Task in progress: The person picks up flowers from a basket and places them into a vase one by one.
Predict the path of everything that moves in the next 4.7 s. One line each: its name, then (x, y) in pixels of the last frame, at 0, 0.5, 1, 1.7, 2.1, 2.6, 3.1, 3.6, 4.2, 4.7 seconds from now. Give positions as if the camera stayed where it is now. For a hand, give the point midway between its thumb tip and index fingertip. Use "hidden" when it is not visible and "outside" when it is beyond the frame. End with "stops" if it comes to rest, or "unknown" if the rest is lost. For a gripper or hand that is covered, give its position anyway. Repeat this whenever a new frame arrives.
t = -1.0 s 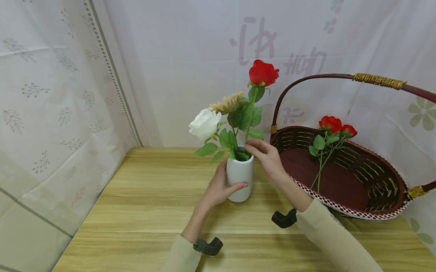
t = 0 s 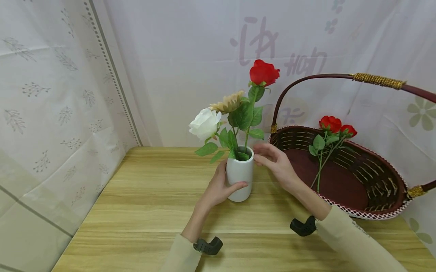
right hand: (250, 152) (264, 148) (286, 141) (308, 136) (322, 133) (330, 133) (335, 141) (333, 148) (328, 151) (328, 151)

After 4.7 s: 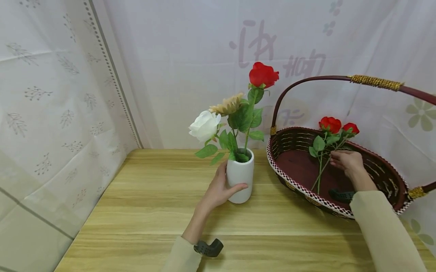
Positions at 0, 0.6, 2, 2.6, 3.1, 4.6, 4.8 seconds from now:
small red rose with dark leaves: (339, 144) (337, 140) (337, 126) (330, 125) (311, 128) (307, 102) (309, 97)
right hand: (328, 152) (329, 143) (330, 130) (318, 133) (305, 136) (295, 108) (297, 102)

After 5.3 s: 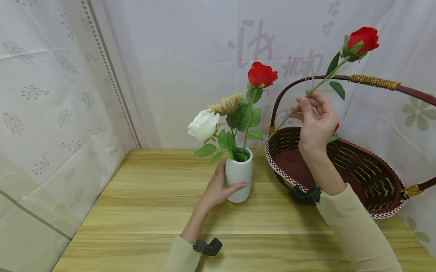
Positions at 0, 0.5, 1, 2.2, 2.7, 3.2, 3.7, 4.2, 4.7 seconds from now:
small red rose with dark leaves: (317, 85) (318, 85) (295, 101) (277, 119) (270, 124) (268, 125) (269, 125) (268, 126) (267, 131)
right hand: (300, 95) (295, 96) (274, 114) (258, 137) (249, 146) (246, 149) (245, 151) (246, 151) (248, 154)

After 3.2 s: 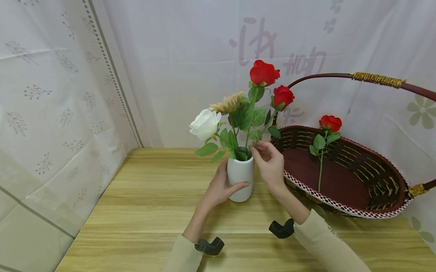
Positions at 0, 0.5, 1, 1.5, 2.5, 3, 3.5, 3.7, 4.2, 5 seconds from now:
right hand: (248, 148) (247, 150) (248, 150) (250, 153) (263, 159) (288, 151) (311, 142) (318, 137) (334, 128) (346, 128)

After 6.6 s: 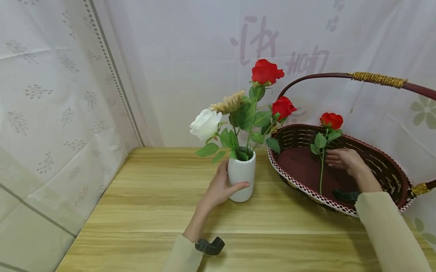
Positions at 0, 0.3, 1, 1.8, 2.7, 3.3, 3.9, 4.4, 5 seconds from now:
red rose with bright green stem: (324, 146) (324, 146) (322, 146) (333, 134) (327, 128) hidden hidden (311, 125) (323, 108)
right hand: (324, 151) (323, 153) (321, 149) (330, 135) (327, 127) (320, 132) (307, 136) (304, 130) (308, 116)

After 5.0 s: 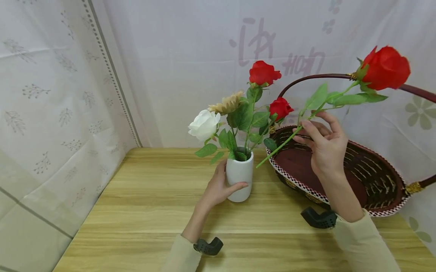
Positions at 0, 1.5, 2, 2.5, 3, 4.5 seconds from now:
red rose with bright green stem: (319, 110) (295, 113) (286, 121) (282, 125) (277, 128) (275, 133)
right hand: (305, 117) (275, 127) (266, 134) (262, 139) (259, 141) (252, 148)

